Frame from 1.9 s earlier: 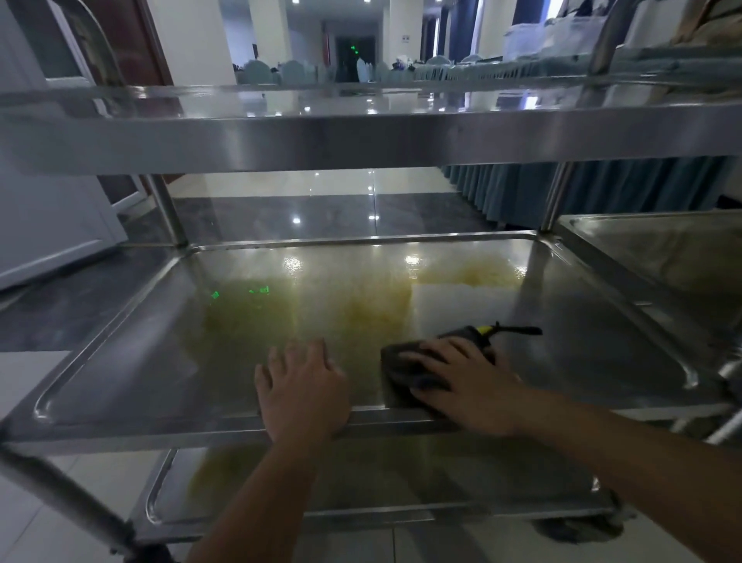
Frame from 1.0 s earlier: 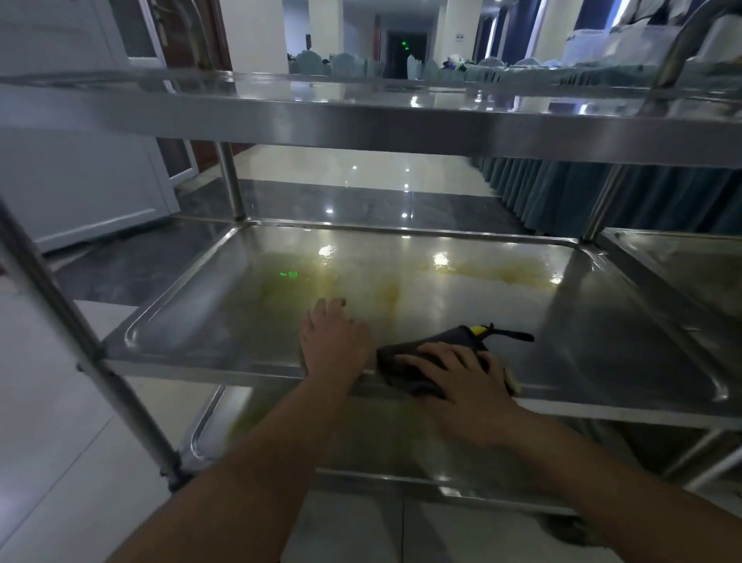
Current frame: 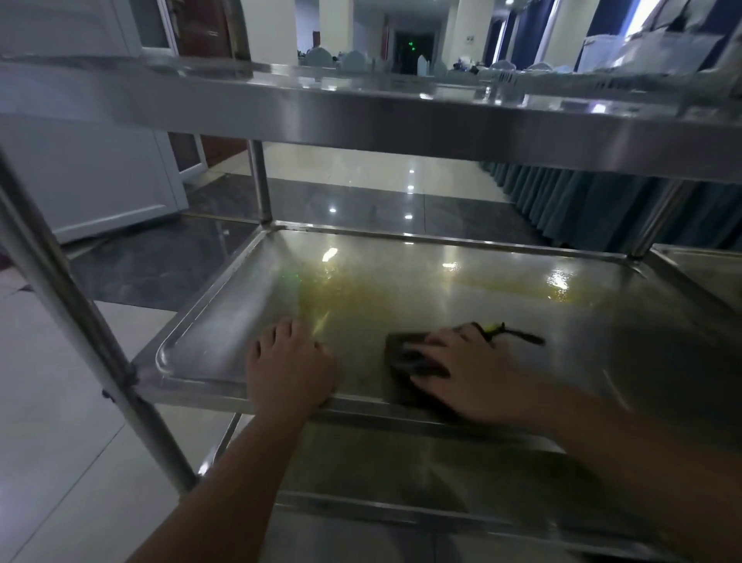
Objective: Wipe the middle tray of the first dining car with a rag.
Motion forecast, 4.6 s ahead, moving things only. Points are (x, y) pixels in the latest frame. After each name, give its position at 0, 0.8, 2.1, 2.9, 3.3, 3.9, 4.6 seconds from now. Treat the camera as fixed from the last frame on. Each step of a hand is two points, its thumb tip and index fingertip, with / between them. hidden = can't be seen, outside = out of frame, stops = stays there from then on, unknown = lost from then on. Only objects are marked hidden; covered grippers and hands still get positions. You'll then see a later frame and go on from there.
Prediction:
dark folded rag with yellow lining: (436, 355) (384, 293) (369, 276) (344, 271) (274, 362) (307, 255) (242, 364)
left hand: (316, 345)/(302, 335) (310, 343)/(297, 315) (283, 341)/(275, 308) (209, 411)/(177, 365) (153, 401)/(175, 370) (122, 351)/(96, 346) (143, 367)/(122, 348)
right hand: (411, 372)/(406, 343) (355, 301)/(361, 289) (341, 290)/(338, 267) (320, 281)/(322, 260) (285, 391)/(241, 373) (283, 257)/(303, 250) (233, 365)/(221, 364)

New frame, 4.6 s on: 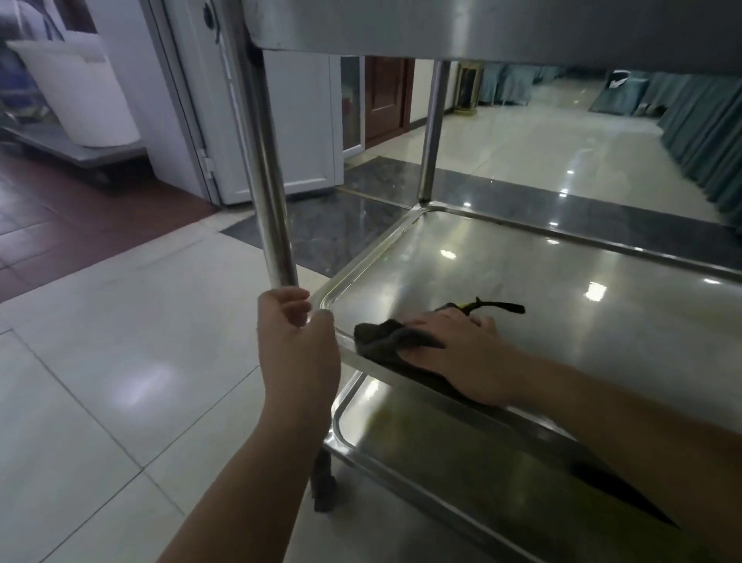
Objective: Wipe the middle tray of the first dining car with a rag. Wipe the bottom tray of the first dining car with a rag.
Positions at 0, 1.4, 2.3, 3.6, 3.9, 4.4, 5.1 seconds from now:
dark folded rag with yellow lining: (408, 339) (452, 266) (510, 332) hidden hidden hidden hidden
left hand: (321, 315)/(310, 293) (317, 307)/(310, 276) (464, 322)/(467, 306) unknown
right hand: (404, 338)/(384, 333) (428, 261)/(426, 266) (518, 282)/(495, 280) unknown

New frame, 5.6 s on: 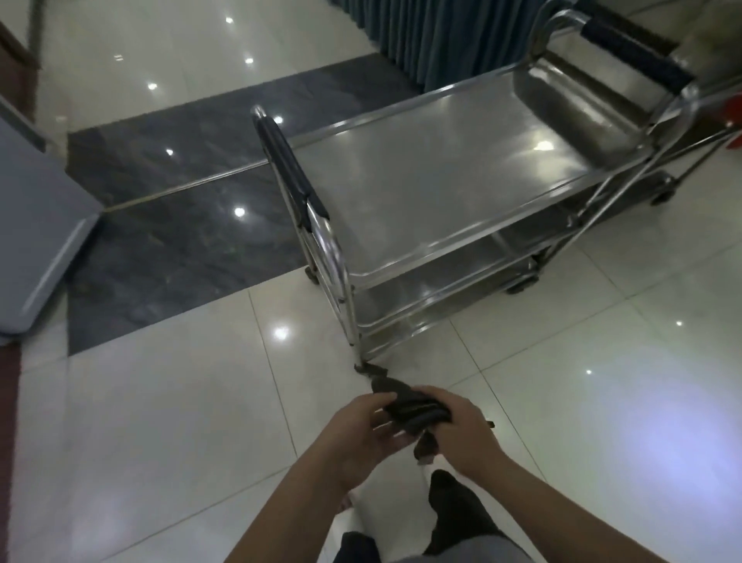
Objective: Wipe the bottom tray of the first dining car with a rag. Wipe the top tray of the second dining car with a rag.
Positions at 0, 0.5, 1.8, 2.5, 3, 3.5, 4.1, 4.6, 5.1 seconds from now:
dark folded rag with yellow lining: (413, 410) (437, 318) (387, 405) (170, 347) (97, 195) (91, 95) (206, 23) (299, 20) (299, 43)
left hand: (397, 402)/(401, 399) (376, 343)/(353, 344) (326, 435)/(328, 417) (151, 340)/(147, 313) (91, 180)/(87, 165) (70, 88)/(92, 61) (201, 17)/(220, 11) (298, 14)/(307, 7) (323, 49)/(333, 53)
right hand: (426, 425)/(409, 401) (444, 325)/(436, 316) (392, 407)/(376, 396) (180, 318)/(172, 309) (71, 191)/(91, 178) (91, 103)/(102, 108) (198, 8)/(211, 33) (297, 22)/(302, 25) (298, 33)/(303, 44)

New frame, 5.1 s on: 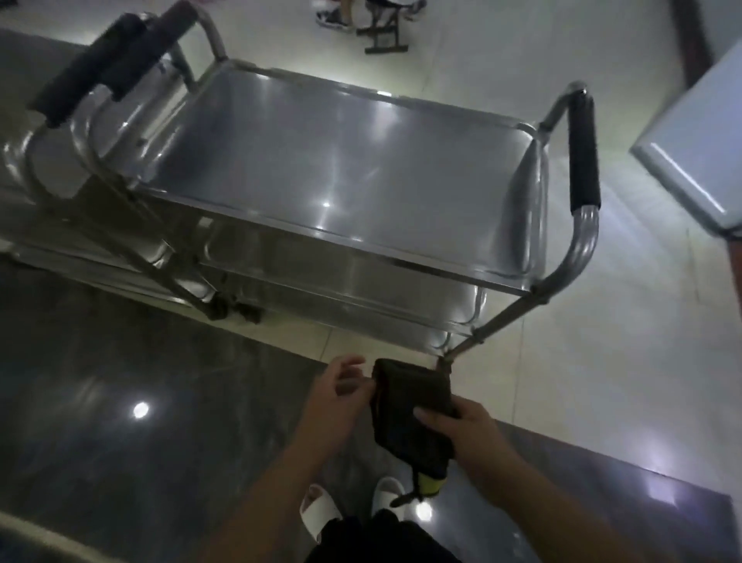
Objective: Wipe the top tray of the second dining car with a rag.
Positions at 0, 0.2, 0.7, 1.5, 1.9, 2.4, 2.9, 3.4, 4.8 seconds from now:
dark folded rag with yellow lining: (413, 418) (434, 383) (435, 301) (451, 231) (444, 210) (465, 218) (467, 223) (468, 235) (397, 314)
left hand: (375, 383)/(366, 360) (376, 377)/(375, 362) (390, 287)/(390, 270) (402, 287)/(406, 268) (401, 289)/(406, 267) (401, 288)/(406, 267) (401, 287)/(405, 267) (401, 287)/(404, 270) (353, 284)/(365, 277)
right hand: (415, 415)/(412, 402) (435, 379)/(434, 371) (432, 311)/(431, 294) (436, 236)/(442, 225) (428, 217)/(434, 204) (451, 219)/(469, 211) (439, 221)/(457, 213) (450, 227)/(477, 218) (381, 319)/(385, 300)

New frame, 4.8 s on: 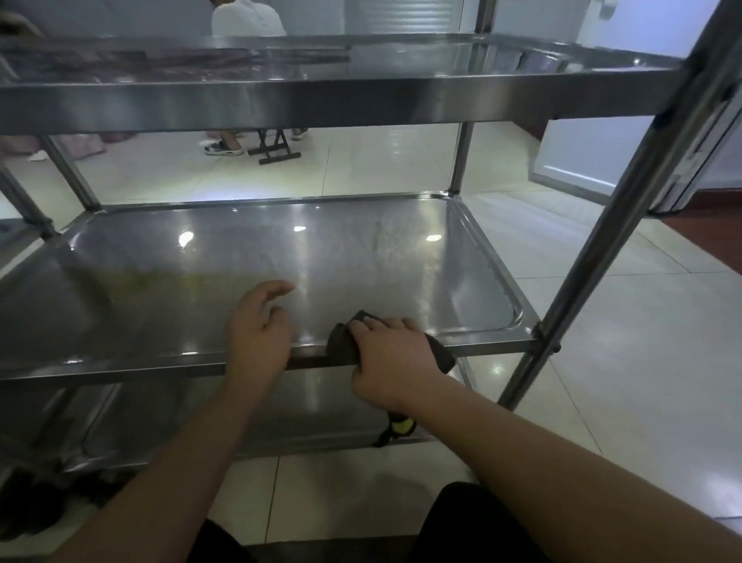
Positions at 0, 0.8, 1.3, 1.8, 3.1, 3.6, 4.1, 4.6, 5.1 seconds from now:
dark folded rag with yellow lining: (383, 346) (408, 312) (447, 308) (500, 306) (317, 286) (481, 304) (257, 331) (389, 283) (218, 336)
left hand: (275, 314)/(293, 288) (263, 336)/(238, 300) (241, 320)/(225, 298) (316, 323)/(297, 297) (305, 328)/(282, 284) (223, 331)/(219, 305) (156, 338)/(136, 306) (167, 343)/(150, 321) (150, 340)/(136, 309)
right hand: (352, 366)/(349, 329) (365, 336)/(367, 300) (458, 309)/(456, 284) (509, 313)/(510, 288) (289, 297)/(293, 276) (471, 323)/(461, 293) (213, 352)/(228, 317) (365, 291)/(374, 268) (197, 352)/(195, 318)

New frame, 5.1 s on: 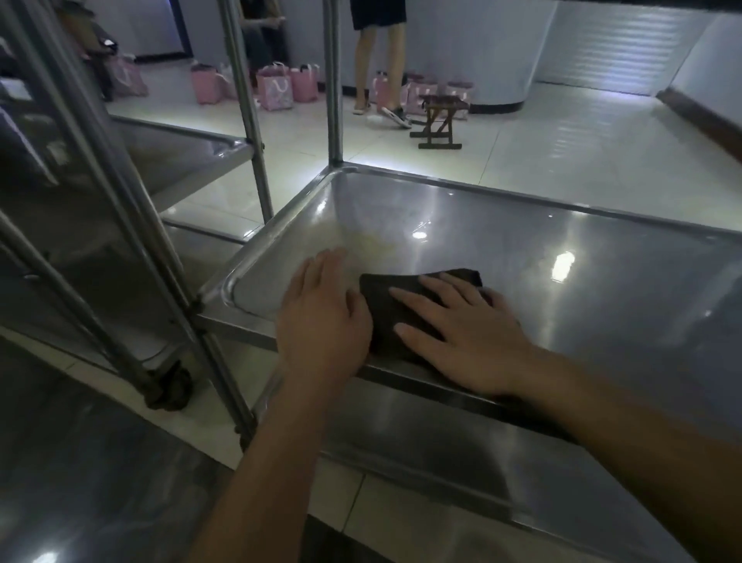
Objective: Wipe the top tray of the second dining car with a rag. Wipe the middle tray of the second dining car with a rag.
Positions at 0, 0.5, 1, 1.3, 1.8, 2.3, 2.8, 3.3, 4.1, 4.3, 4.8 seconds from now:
dark folded rag with yellow lining: (420, 311) (490, 262) (381, 308) (438, 253) (315, 218) (268, 293) (417, 345) (500, 520) outside outside outside
left hand: (349, 289)/(344, 250) (281, 328)/(210, 304) (268, 325)/(216, 318) (268, 324)/(208, 321) (275, 340)/(254, 296) (222, 330)/(233, 317) (261, 324)/(265, 321) (314, 361)/(316, 353) outside outside/(622, 554) (528, 523)/(537, 475)
right hand: (401, 322)/(394, 280) (465, 257)/(476, 241) (388, 333)/(358, 298) (421, 255)/(416, 235) (281, 225)/(288, 209) (243, 307)/(238, 281) (403, 401)/(384, 322) outside/(468, 488) outside outside/(639, 555) outside/(682, 526)

